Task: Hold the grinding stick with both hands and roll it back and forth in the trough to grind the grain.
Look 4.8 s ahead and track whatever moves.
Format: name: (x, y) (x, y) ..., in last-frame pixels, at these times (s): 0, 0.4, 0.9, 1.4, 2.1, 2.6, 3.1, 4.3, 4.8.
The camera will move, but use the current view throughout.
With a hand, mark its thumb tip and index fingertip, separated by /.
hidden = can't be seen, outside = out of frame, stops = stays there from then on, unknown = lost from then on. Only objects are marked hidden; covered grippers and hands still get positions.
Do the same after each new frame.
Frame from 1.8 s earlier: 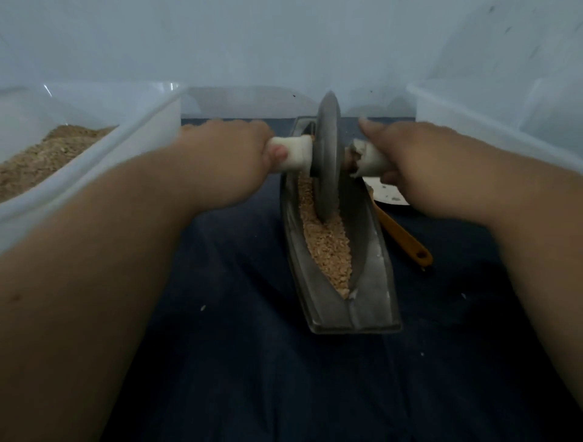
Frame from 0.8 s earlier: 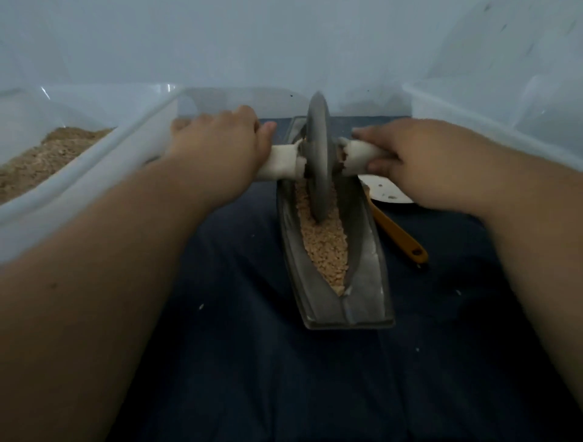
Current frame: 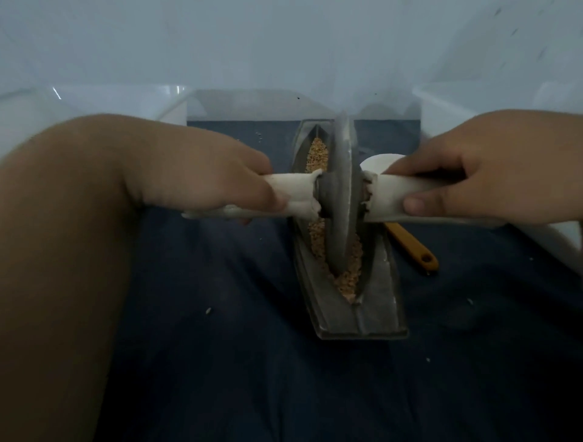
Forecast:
metal grinding wheel with white handles: (343, 195) (327, 148) (347, 200) (328, 144) (331, 162) (330, 147) (331, 163) (329, 145) (343, 195)
left hand: (293, 202)/(257, 216) (286, 149)/(274, 126) (299, 182)/(258, 215) (282, 129)/(275, 129) (282, 161)/(273, 139) (282, 152)/(266, 133) (281, 149)/(271, 163) (271, 111)/(258, 115) (265, 237)/(262, 205)
right hand: (403, 193)/(369, 191) (372, 138)/(366, 129) (395, 184)/(373, 201) (354, 151)/(358, 124) (368, 168)/(357, 128) (378, 155)/(369, 142) (382, 168)/(361, 129) (385, 170)/(386, 86) (413, 222)/(403, 202)

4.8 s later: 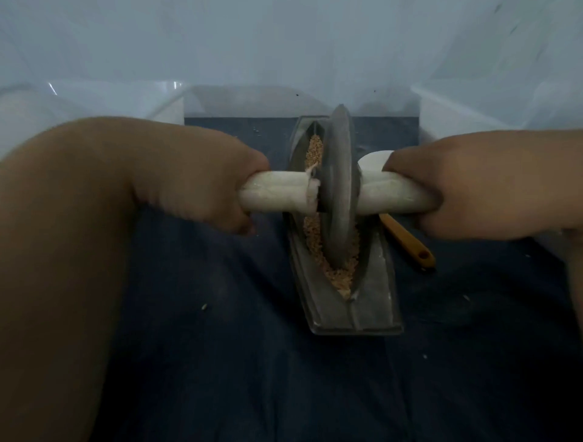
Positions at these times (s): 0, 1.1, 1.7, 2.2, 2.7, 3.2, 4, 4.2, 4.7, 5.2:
metal grinding wheel with white handles: (340, 191) (337, 184) (318, 143) (332, 169) (320, 137) (329, 165) (355, 192) (336, 170) (330, 169) (325, 146)
left hand: (261, 234)/(258, 201) (258, 216)/(262, 191) (274, 156)/(269, 131) (279, 172)/(273, 164) (270, 143)/(264, 122) (277, 152)/(276, 149) (285, 181)/(259, 192) (289, 158)/(256, 179) (294, 174)/(253, 187) (284, 127)/(265, 141)
right hand: (410, 218)/(400, 199) (397, 204)/(384, 186) (370, 155)/(364, 121) (393, 186)/(369, 136) (374, 153)/(371, 108) (387, 172)/(354, 121) (410, 227)/(388, 209) (372, 188)/(369, 176) (367, 169)/(339, 135) (360, 153)/(346, 110)

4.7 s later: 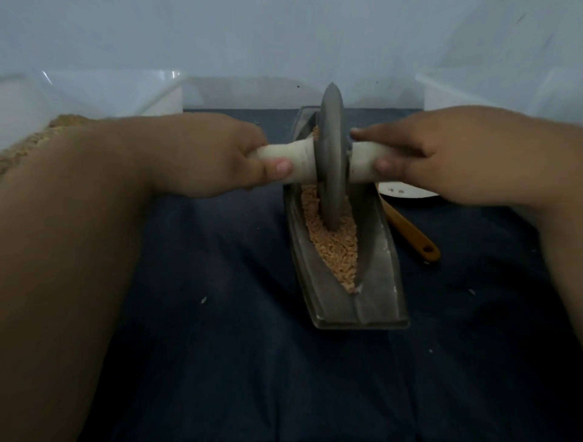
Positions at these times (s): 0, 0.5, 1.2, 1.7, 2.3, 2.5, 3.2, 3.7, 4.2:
metal grinding wheel with white handles: (332, 159) (328, 136) (348, 180) (330, 132) (336, 162) (325, 129) (336, 171) (329, 140) (333, 165)
left hand: (296, 164)/(254, 178) (285, 116)/(265, 131) (291, 133)/(246, 198) (275, 105)/(256, 123) (265, 183)/(265, 158) (255, 143)/(257, 102) (262, 205)/(261, 181) (264, 148)/(260, 134) (262, 200)/(258, 178)
right hand: (371, 159)/(342, 124) (364, 144)/(350, 99) (391, 176)/(352, 160) (361, 148)/(363, 100) (373, 153)/(341, 136) (364, 128)/(355, 91) (381, 167)/(348, 158) (368, 138)/(350, 119) (391, 185)/(369, 162)

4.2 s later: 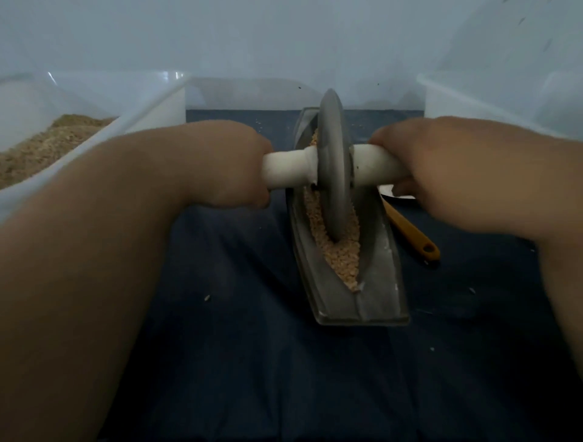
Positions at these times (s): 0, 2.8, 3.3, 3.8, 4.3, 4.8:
metal grinding wheel with white handles: (334, 166) (342, 177) (329, 150) (342, 175) (335, 146) (344, 180)
left hand: (264, 199)/(261, 178) (267, 212)/(257, 198) (273, 166)/(262, 155) (266, 206)/(257, 194) (271, 155)/(263, 144) (269, 203)/(256, 187)
right hand: (392, 185)/(370, 163) (398, 205)/(400, 193) (387, 165)/(389, 154) (379, 199)/(383, 186) (387, 162)/(390, 151) (396, 209)/(400, 197)

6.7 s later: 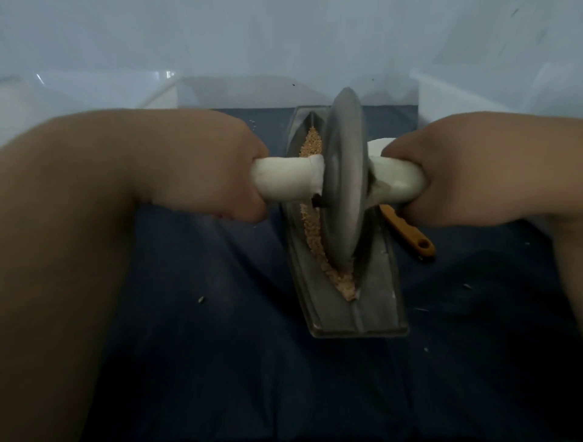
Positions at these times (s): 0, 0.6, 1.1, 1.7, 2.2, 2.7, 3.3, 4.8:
metal grinding wheel with white handles: hidden (332, 162) (330, 153) (344, 183) (323, 125) (337, 182) (321, 119) (335, 172)

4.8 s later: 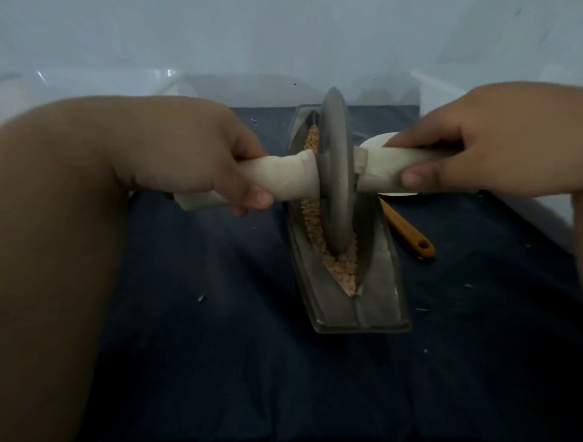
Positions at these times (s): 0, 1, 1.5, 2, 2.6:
metal grinding wheel with white handles: (336, 171) (329, 163) (323, 147) (324, 146) (345, 179)
left hand: (276, 213)/(270, 200) (273, 157)/(253, 176) (269, 121)/(248, 157) (267, 100)/(243, 137) (269, 181)/(259, 188)
right hand: (392, 171)/(359, 162) (381, 156)/(367, 157) (374, 132)/(368, 130) (366, 153)/(365, 121) (411, 230)/(408, 200)

